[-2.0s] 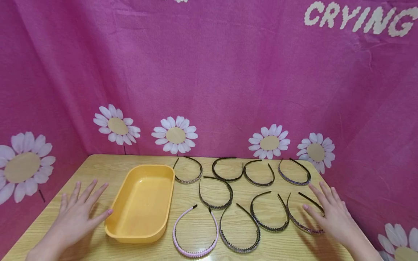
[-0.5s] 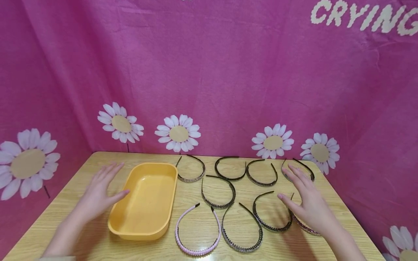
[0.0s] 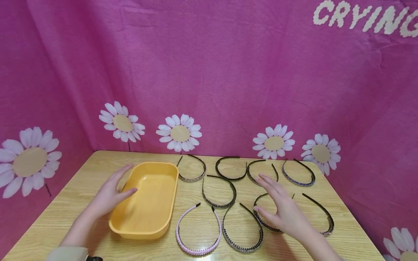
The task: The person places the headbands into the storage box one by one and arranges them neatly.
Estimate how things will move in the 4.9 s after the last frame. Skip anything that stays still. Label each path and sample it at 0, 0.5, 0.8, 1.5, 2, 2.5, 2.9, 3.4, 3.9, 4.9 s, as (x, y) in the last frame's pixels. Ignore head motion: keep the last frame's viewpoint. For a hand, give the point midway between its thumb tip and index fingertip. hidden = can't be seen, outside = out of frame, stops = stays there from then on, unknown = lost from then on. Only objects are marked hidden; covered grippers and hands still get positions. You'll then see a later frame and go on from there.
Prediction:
black headband with silver rhinestones: (243, 249) (243, 249) (243, 249) (243, 249) (242, 249) (242, 248) (242, 242) (239, 229) (229, 213) (195, 180)
right hand: (256, 190) (243, 210) (239, 226) (245, 241) (245, 245) (247, 244) (247, 239) (244, 226) (234, 210) (201, 178)

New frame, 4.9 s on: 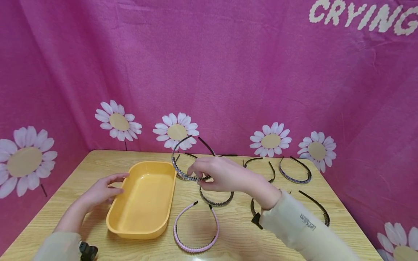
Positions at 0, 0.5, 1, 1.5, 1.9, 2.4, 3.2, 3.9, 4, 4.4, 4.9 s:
black headband with silver rhinestones: (192, 178) (169, 174) (153, 187) (146, 202) (147, 206) (146, 211) (149, 216) stops
right hand: (198, 176) (174, 172) (157, 185) (151, 199) (151, 203) (149, 206) (152, 199) (167, 196) (170, 195) (181, 198) (192, 206)

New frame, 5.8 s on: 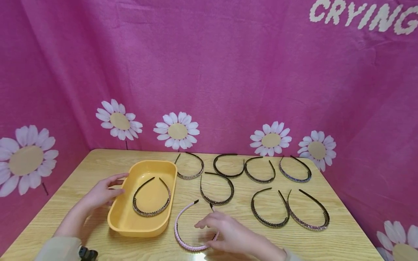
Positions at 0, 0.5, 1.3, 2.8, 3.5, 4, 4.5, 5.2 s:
pink headband: (196, 249) (196, 249) (197, 249) (197, 228) (183, 215) (171, 200) (162, 194) (152, 193)
right hand: (204, 231) (206, 241) (209, 241) (212, 221) (201, 206) (191, 192) (183, 186) (173, 185)

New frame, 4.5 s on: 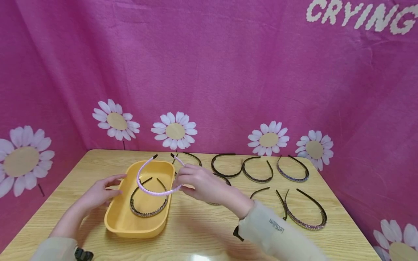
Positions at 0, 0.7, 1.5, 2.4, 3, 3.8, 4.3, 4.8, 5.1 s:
pink headband: (159, 194) (149, 193) (145, 204) (144, 206) (145, 212) stops
right hand: (180, 186) (170, 185) (165, 194) (162, 198) (163, 199) (169, 191) (181, 188) (200, 183) (209, 182)

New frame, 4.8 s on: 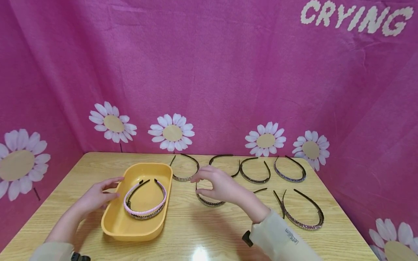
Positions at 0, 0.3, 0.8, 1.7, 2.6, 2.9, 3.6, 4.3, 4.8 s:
black headband with dark beads: (212, 204) (212, 204) (212, 204) (212, 204) (211, 203) (211, 202) (208, 197) (207, 189) (204, 184)
right hand: (197, 184) (207, 183) (217, 191) (224, 197) (224, 198) (222, 197) (219, 193) (217, 186) (214, 182)

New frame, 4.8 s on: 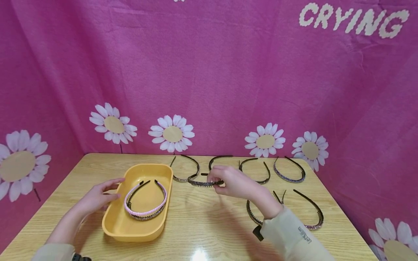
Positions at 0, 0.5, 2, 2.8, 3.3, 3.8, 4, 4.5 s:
black headband with dark beads: (204, 184) (199, 178) (162, 177) (146, 188) (144, 196) (142, 202) (141, 205) (142, 211)
right hand: (214, 182) (209, 177) (175, 175) (158, 186) (154, 193) (151, 199) (150, 202) (150, 207)

